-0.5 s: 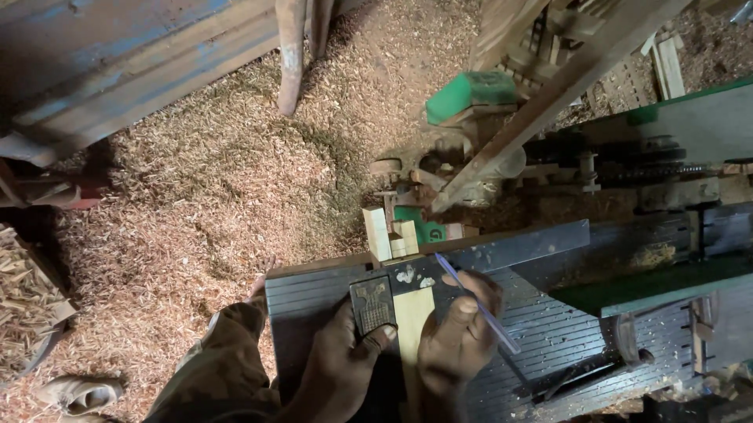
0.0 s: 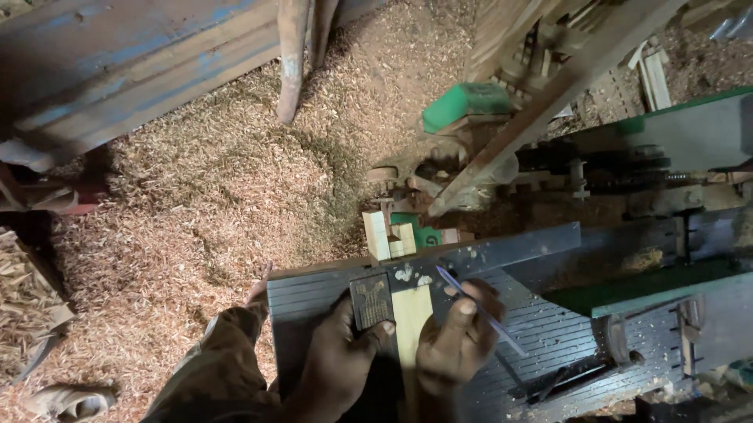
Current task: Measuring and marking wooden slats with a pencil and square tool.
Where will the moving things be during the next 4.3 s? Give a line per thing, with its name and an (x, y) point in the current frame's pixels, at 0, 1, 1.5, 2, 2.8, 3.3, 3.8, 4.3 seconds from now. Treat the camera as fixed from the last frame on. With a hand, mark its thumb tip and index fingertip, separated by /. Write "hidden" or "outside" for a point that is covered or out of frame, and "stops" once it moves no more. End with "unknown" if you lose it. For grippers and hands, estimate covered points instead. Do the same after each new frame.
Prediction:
metal try square: (426, 270) (428, 278) (424, 278) (400, 282) (384, 288) (303, 220) (267, 201) (257, 192)
blue pen: (481, 310) (488, 294) (477, 275) (435, 260) (400, 284) outside outside outside
pale wooden slat: (412, 335) (412, 335) (412, 335) (412, 335) (412, 335) (412, 335) (456, 376) (411, 381)
pale wooden slat: (379, 244) (379, 244) (379, 244) (379, 244) (379, 244) (379, 244) (416, 384) (379, 245)
left hand: (387, 324)/(384, 293) (391, 336)/(391, 312) (391, 337)/(389, 309) (389, 335)/(388, 304) (377, 335)/(376, 304) (260, 312)/(265, 303) (215, 304)/(221, 294) (197, 294)/(200, 282)
right hand: (443, 308)/(459, 290) (476, 283)/(459, 265) (467, 268)/(448, 263) (413, 259)/(412, 264) (400, 269)/(411, 263) (512, 407)/(501, 391) outside/(470, 406) outside

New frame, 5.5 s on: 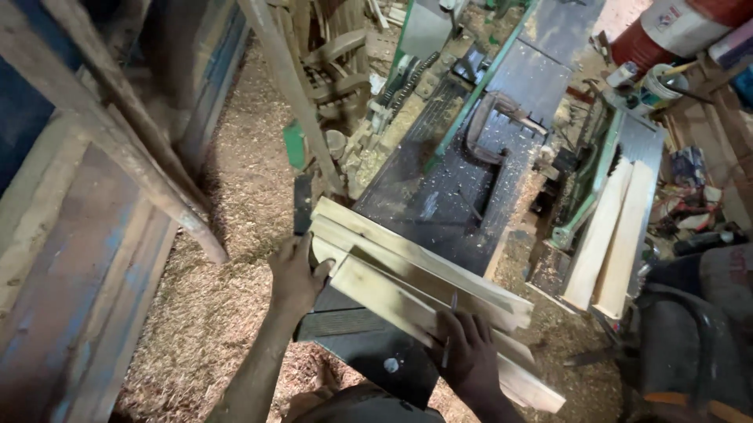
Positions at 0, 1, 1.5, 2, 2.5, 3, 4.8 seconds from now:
metal try square: (302, 253) (294, 284) stops
blue pen: (449, 327) (436, 298) (421, 286) (424, 286) hidden hidden hidden
pale wooden slat: (433, 329) (420, 308) (419, 287) (416, 300) (420, 301) (420, 299) (463, 312)
pale wooden slat: (418, 296) (400, 283) (387, 276) (395, 291) (404, 290) (406, 287) (452, 307)
left hand: (327, 263)/(305, 235) (314, 272)/(308, 256) (374, 267)/(380, 262) (392, 293)/(390, 293) (390, 296)/(383, 296) (389, 286)/(383, 290) (369, 282)/(372, 279)
right hand: (429, 345)/(441, 311) (409, 328)/(422, 273) (389, 325)/(397, 289) (416, 321)/(400, 310) (442, 322)/(439, 295) (445, 319)/(446, 296) (533, 315)/(527, 296)

